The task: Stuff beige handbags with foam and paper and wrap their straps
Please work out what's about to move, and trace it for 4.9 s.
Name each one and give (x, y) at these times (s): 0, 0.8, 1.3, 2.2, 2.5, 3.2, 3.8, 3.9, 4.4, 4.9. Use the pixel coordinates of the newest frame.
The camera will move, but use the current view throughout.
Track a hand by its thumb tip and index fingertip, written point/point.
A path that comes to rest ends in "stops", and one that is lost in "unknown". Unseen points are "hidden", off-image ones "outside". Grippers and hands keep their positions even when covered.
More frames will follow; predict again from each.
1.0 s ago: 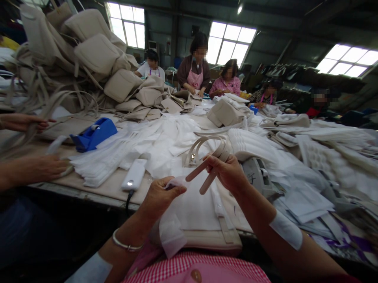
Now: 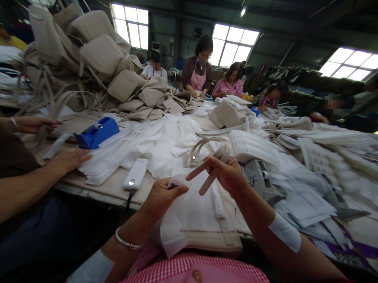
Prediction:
right hand: (209, 158)/(208, 162) (207, 159)/(207, 164) (208, 159)/(208, 165) (210, 158)/(211, 163) (212, 158)/(211, 162) (210, 161)/(209, 163) (207, 162)/(205, 164) (207, 161)/(205, 163) (209, 161)/(206, 164) (204, 166)/(203, 167)

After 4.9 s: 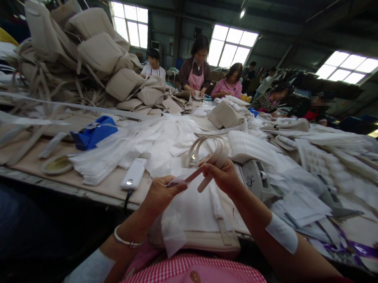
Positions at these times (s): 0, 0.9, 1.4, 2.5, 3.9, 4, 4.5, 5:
translucent white strap sleeves: (172, 222) (168, 219) (167, 219) (161, 221) (163, 220) (162, 220) (155, 222) (155, 222)
left hand: (187, 185)/(184, 186) (183, 185)/(178, 178) (184, 190)/(178, 184) (188, 185)/(183, 182) (190, 184)/(189, 183) (188, 185)/(191, 179) (183, 183)/(180, 184) (185, 185)/(182, 186)
right hand: (202, 166)/(201, 167) (205, 165)/(204, 169) (197, 170)/(195, 174) (191, 166)/(195, 174) (190, 179)/(195, 186) (188, 181)/(196, 189) (223, 154)/(214, 160) (215, 151)/(210, 153)

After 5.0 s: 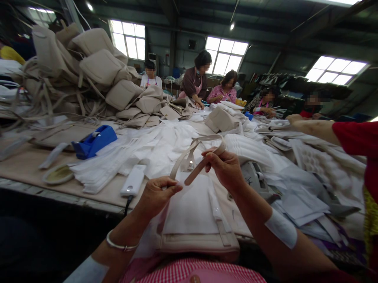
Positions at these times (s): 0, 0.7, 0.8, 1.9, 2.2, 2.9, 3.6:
translucent white strap sleeves: (155, 224) (162, 219) (163, 219) (164, 218) (163, 218) (163, 217) (171, 210)
left hand: (183, 187)/(180, 189) (183, 183)/(184, 182) (183, 183)/(185, 182) (180, 185)/(176, 176) (179, 182)/(182, 185) (179, 180)/(181, 185) (178, 189)/(177, 195)
right hand: (208, 154)/(204, 156) (188, 177)/(182, 173) (186, 180)/(180, 173) (192, 159)/(186, 166) (193, 158)/(185, 163) (185, 167)/(173, 169) (199, 161)/(191, 163)

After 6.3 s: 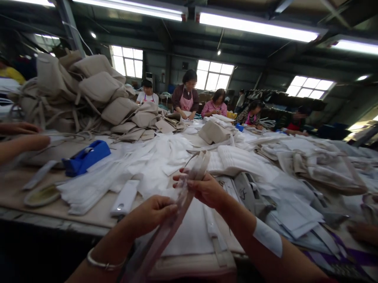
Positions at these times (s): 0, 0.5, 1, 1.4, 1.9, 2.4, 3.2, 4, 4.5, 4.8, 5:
beige handbag with straps: (190, 233) (190, 233) (191, 234) (191, 234) (186, 235) (186, 236) (182, 244) (183, 244) hidden hidden hidden
translucent white strap sleeves: (162, 232) (162, 236) (165, 234) (164, 235) (161, 219) (159, 217) (151, 225) (160, 212) (172, 198) hidden hidden
left hand: (179, 207)/(178, 221) (186, 203)/(181, 210) (187, 203)/(184, 203) (180, 191)/(181, 194) (172, 194)/(171, 201) (169, 196)/(169, 202) (167, 196)/(167, 203) (166, 225)/(166, 219) outside unknown
right hand: (190, 182)/(184, 170) (183, 187)/(177, 179) (191, 169)/(187, 170) (192, 171)/(182, 177) (189, 169)/(179, 172) (187, 170)/(171, 179) (172, 181)/(166, 184) (183, 175)/(185, 173) unknown

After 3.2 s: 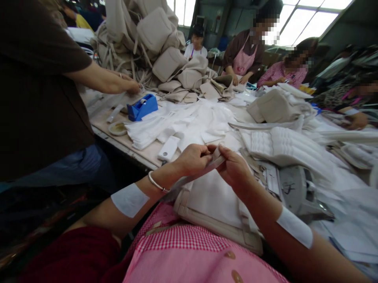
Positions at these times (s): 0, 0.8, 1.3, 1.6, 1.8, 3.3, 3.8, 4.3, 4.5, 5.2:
translucent white strap sleeves: (190, 176) (200, 169) (204, 163) hidden hidden (197, 179) (198, 171) (203, 165) stops
left hand: (208, 158)/(207, 163) (206, 181)/(205, 176) (151, 205)/(152, 201) unknown
right hand: (217, 146)/(209, 147) (231, 143)/(233, 141) unknown

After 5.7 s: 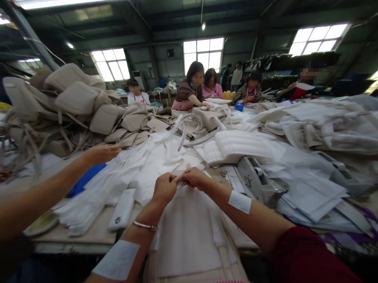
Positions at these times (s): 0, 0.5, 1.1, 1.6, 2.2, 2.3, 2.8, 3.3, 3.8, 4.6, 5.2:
beige handbag with straps: (191, 242) (189, 241) (189, 240) (189, 241) (190, 239) (191, 238) (192, 237) (192, 234) (181, 247) (182, 247) (177, 249)
translucent white strap sleeves: (163, 212) (162, 212) (162, 212) (158, 215) (158, 213) (159, 212) (165, 210) (161, 210) (147, 223) (166, 207) (146, 193)
left hand: (177, 179)/(177, 183) (174, 179)/(173, 183) (174, 179)/(173, 182) (177, 186)/(179, 182) (179, 186)/(176, 187) (181, 186)/(178, 186) (181, 183)/(177, 180) (154, 229)/(152, 224) (170, 182)/(169, 184) (169, 222)/(169, 229) (153, 149)/(155, 154)
right hand: (181, 178)/(185, 180) (184, 180)/(177, 182) (183, 179)/(178, 181) (180, 190)/(182, 191) (192, 186)/(192, 190) (195, 185)/(195, 189) (200, 188)/(199, 188) (201, 188)/(200, 189) (171, 207)/(171, 204) (188, 175)/(186, 176) (223, 146)/(224, 146)

